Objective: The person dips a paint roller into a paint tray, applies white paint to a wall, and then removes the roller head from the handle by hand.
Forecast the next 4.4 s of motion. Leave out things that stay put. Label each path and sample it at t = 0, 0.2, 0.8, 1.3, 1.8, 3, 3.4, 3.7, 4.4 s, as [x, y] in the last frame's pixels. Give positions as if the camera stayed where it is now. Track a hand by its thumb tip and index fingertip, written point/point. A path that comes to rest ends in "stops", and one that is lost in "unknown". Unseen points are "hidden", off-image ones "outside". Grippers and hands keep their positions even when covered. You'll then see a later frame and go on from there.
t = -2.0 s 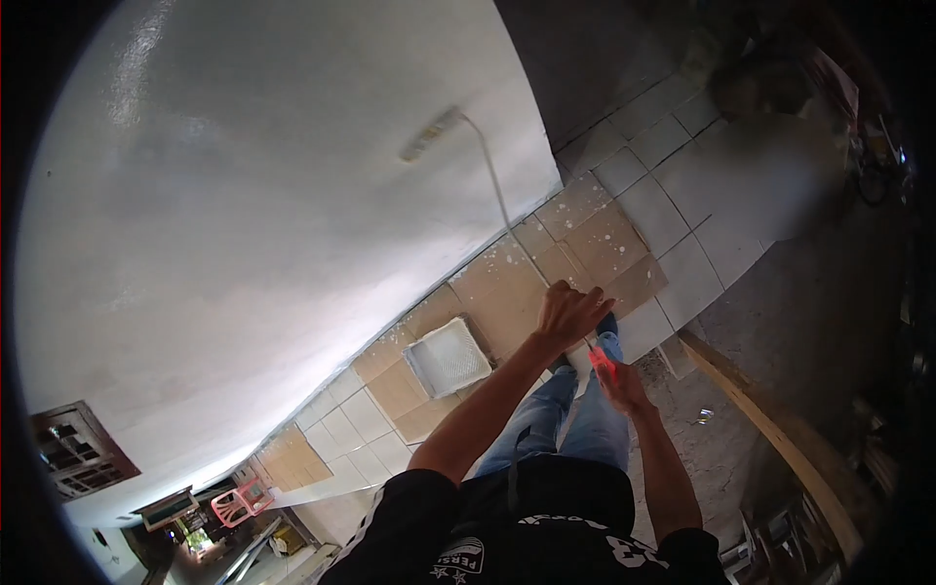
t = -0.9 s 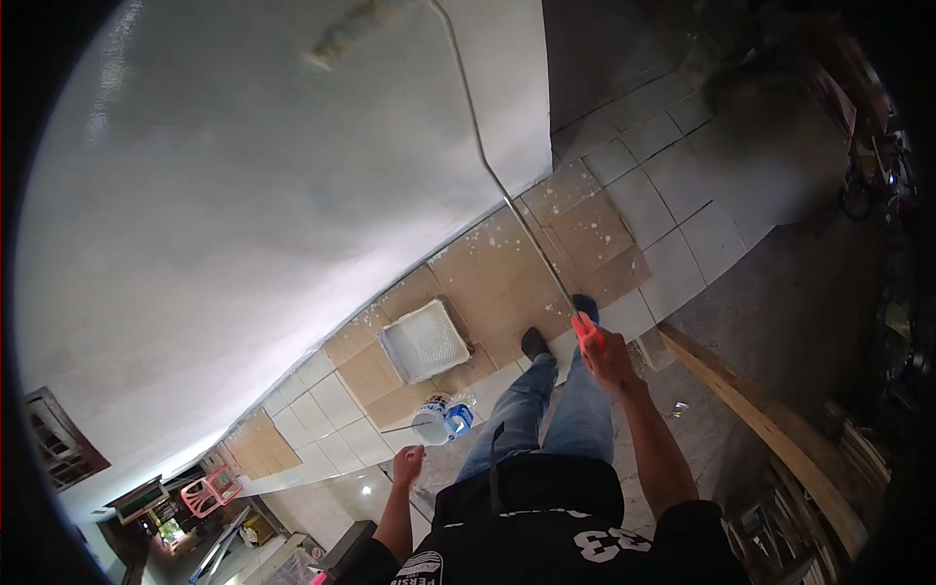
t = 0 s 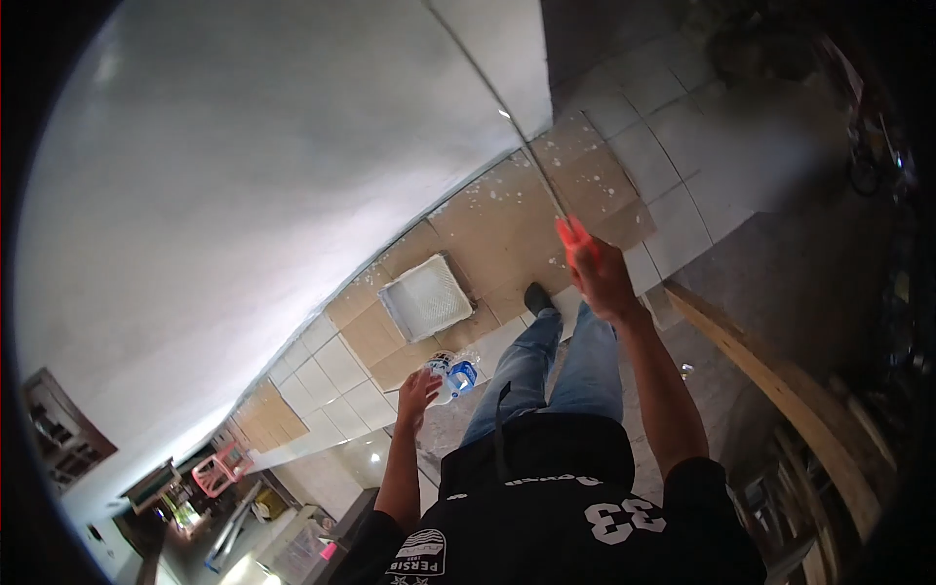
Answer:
long paint roller with orange handle: [506, 116] [486, 87] outside [482, 65] hidden [561, 80] outside [572, 79] [571, 55]
left hand: [426, 370]/[432, 370] [435, 392]/[434, 395] [416, 393]/[417, 395] [421, 407]/[421, 409] [417, 390]/[419, 387] [436, 409]/[435, 410] [451, 384]/[449, 384] [464, 400]/[460, 401] [494, 361]/[488, 361]
right hand: [568, 245]/[557, 245] [572, 247]/[565, 234] [560, 89]/[556, 137] [589, 235]/[588, 248] [550, 1]/[528, 10] [655, 222]/[641, 213] [659, 90]/[637, 73] [665, 200]/[654, 197] [699, 213]/[694, 209]

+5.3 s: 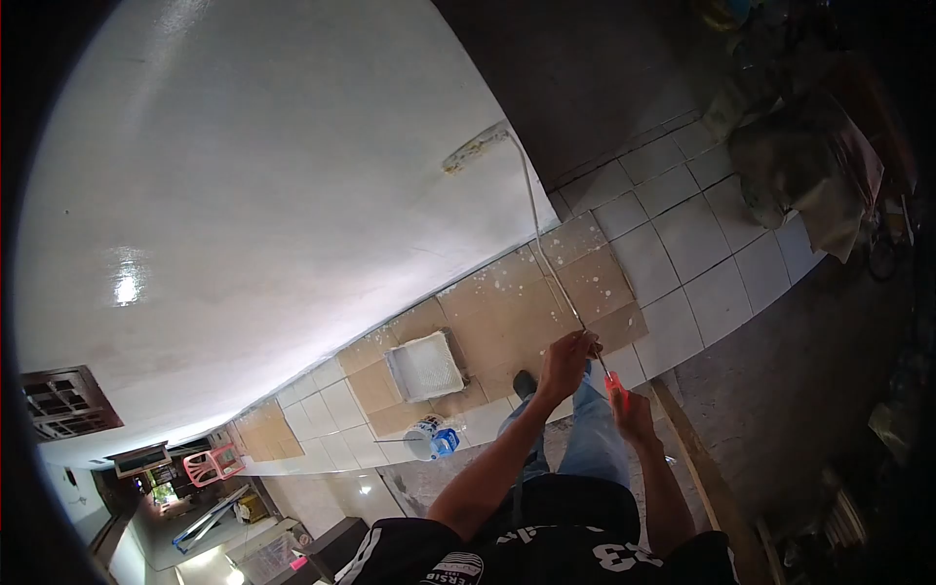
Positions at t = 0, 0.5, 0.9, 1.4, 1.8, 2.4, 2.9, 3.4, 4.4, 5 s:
long paint roller with orange handle: [544, 259] [522, 250] [543, 273] [533, 248] [549, 268] [584, 387] [505, 482] [503, 471] [550, 485] [537, 474]
left hand: [589, 333]/[595, 338] [573, 330]/[582, 332] [576, 333]/[582, 343] [576, 330]/[583, 335] [586, 336]/[589, 342] [574, 501]/[587, 482] [516, 558]/[530, 549] [452, 579]/[467, 569] [246, 531]/[214, 511] [268, 487]/[243, 467]
right hand: [612, 390]/[611, 400] [597, 389]/[596, 392] [599, 389]/[602, 411] [599, 387]/[602, 404] [605, 393]/[609, 401] [610, 504]/[617, 502] outside/[563, 556] [535, 543]/[561, 547] [583, 564]/[595, 574] [598, 583]/outside

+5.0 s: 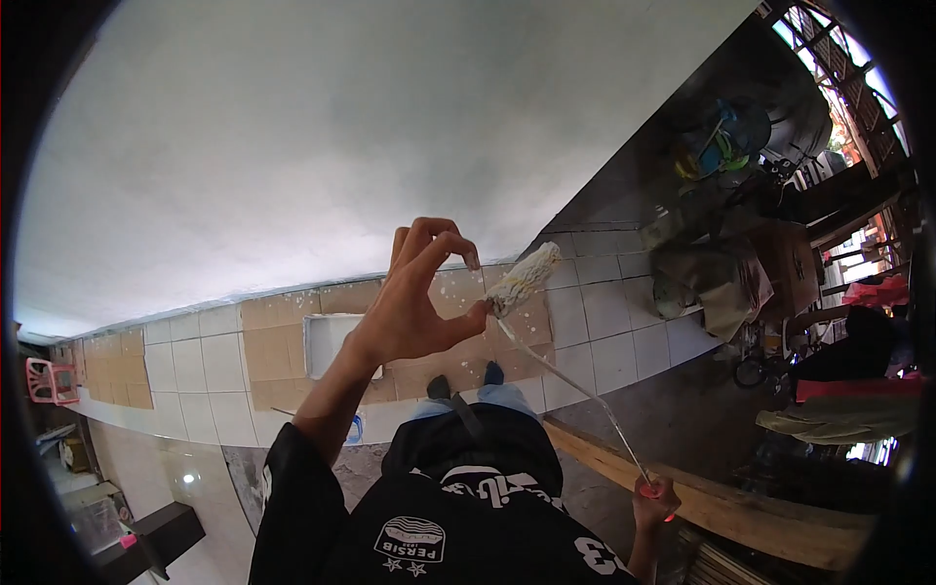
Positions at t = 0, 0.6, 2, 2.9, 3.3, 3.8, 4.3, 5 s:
long paint roller with orange handle: [584, 392] [565, 374] [480, 336] [377, 351] [362, 345] [366, 348] stops
left hand: [476, 309]/[475, 264] [458, 305]/[456, 290] [360, 390]/[350, 381] [369, 441]/[367, 446] [366, 444]/[367, 448] [372, 453]/[373, 456] stops
right hand: [644, 477]/[655, 484] [649, 469]/[658, 475] [518, 374]/[521, 366] [418, 362]/[429, 363] [401, 354]/[413, 354] [409, 356]/[419, 356] stops

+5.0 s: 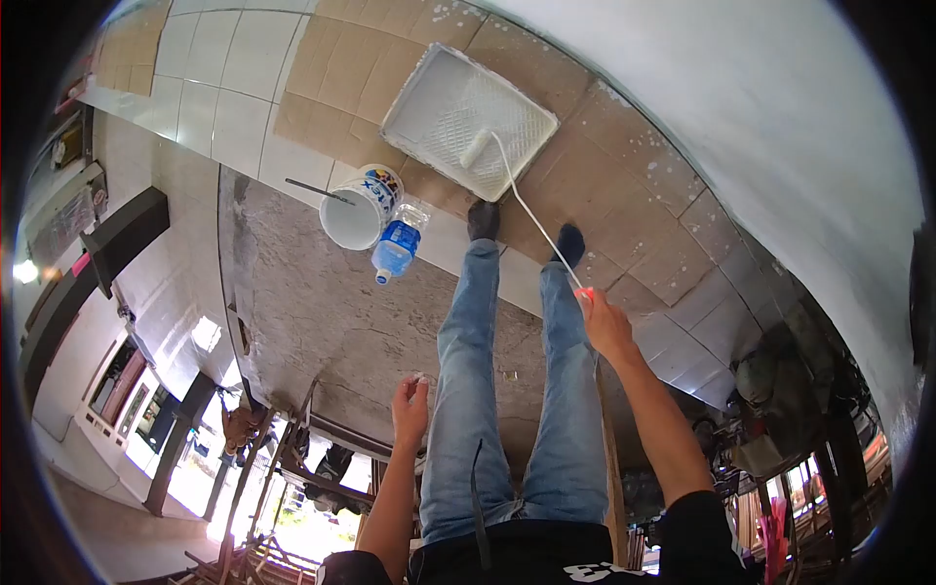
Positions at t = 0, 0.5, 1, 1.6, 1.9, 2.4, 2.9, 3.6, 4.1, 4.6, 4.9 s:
long paint roller with orange handle: [522, 203] [521, 187] [540, 214] [548, 231] [503, 205] [520, 219] [531, 232] [518, 206] [533, 222] [503, 200] [525, 202]
right hand: [584, 300]/[593, 299] [586, 280]/[594, 285] [606, 307]/[614, 304] [613, 321]/[619, 315] [571, 287]/[579, 287] [584, 313]/[591, 311] [596, 328]/[604, 326] [579, 299]/[583, 299] [596, 321]/[600, 317] [569, 289]/[569, 286] [594, 288]/[594, 289]

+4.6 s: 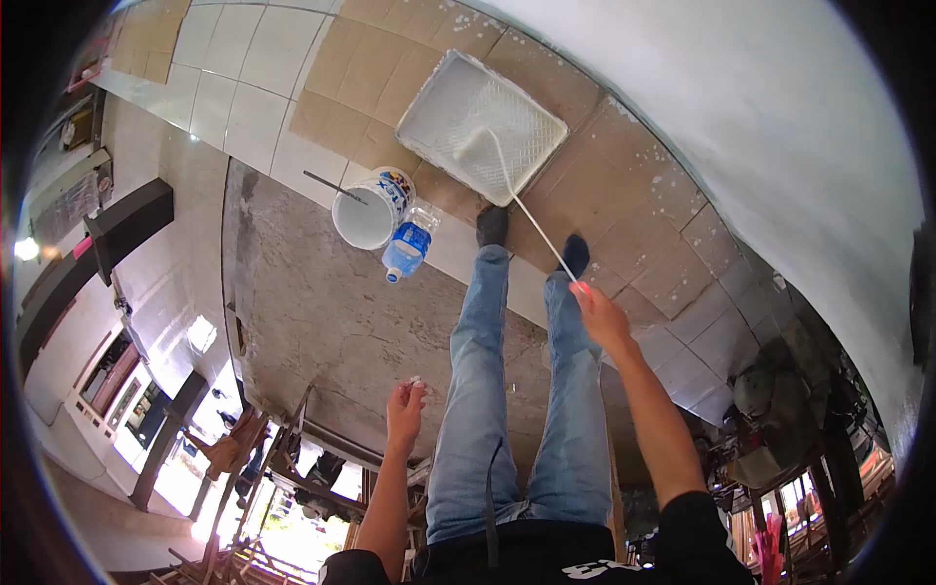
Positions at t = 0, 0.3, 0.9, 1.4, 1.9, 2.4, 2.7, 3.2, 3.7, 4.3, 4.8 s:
long paint roller with orange handle: [519, 202] [539, 206] [533, 215] [545, 213] [518, 194] [500, 180] [548, 215] [511, 187] [500, 178] [519, 211] [542, 222]
left hand: [420, 384]/[421, 383] [427, 390]/[428, 388] [427, 403]/[430, 402] [422, 401]/[424, 399] [414, 402]/[416, 400] [415, 404]/[418, 402] [419, 402]/[422, 401] [406, 402]/[409, 401] stops
right hand: [581, 289]/[579, 287] [604, 289]/[603, 292] [583, 306]/[587, 310] [601, 300]/[606, 302] [574, 276]/[579, 283] [553, 264]/[562, 271] [601, 305]/[608, 314] [572, 282]/[577, 291] [553, 261]/[565, 272] [577, 304]/[581, 303] [606, 315]/[610, 323]

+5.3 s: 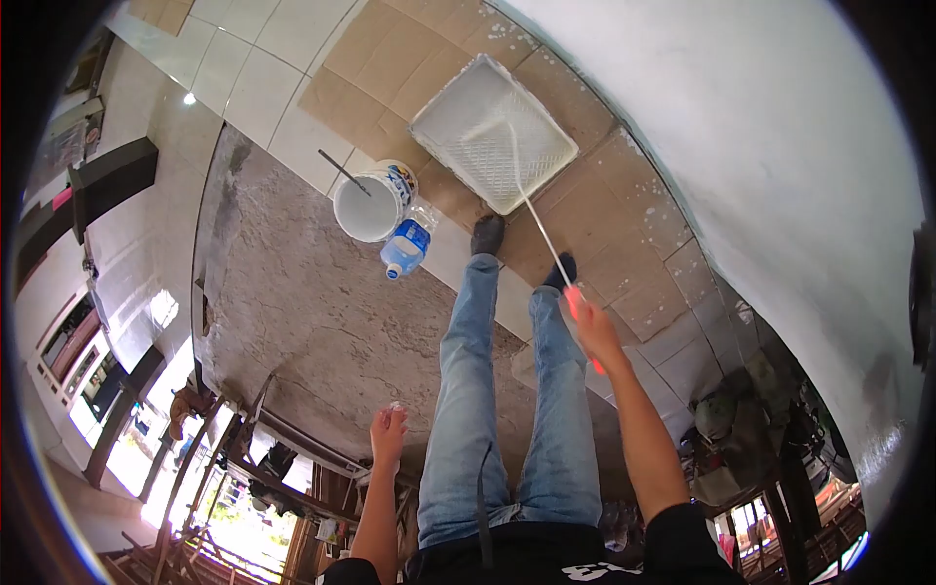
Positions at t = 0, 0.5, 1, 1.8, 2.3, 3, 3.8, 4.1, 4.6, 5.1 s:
long paint roller with orange handle: [525, 197] [511, 167] [542, 205] [663, 377] [745, 478] [796, 482] [797, 475] [814, 498] [841, 520] [774, 455]
left hand: [399, 409]/[400, 409] [398, 408]/[401, 407] [398, 405]/[399, 403] [403, 388]/[401, 376] [713, 536]/[717, 513] [760, 518]/[754, 509] [763, 516]/[758, 505] [775, 548]/[772, 537] [795, 566]/[796, 555] [745, 498]/[738, 490]
right hand: [581, 298]/[577, 307] [560, 251]/[559, 269] [584, 297]/[580, 307] [625, 530]/[618, 523] [635, 559]/[618, 553] [689, 542]/[677, 532] [686, 534]/[675, 523] [695, 549]/[683, 536] [725, 555]/[719, 543] [674, 516]/[660, 508]

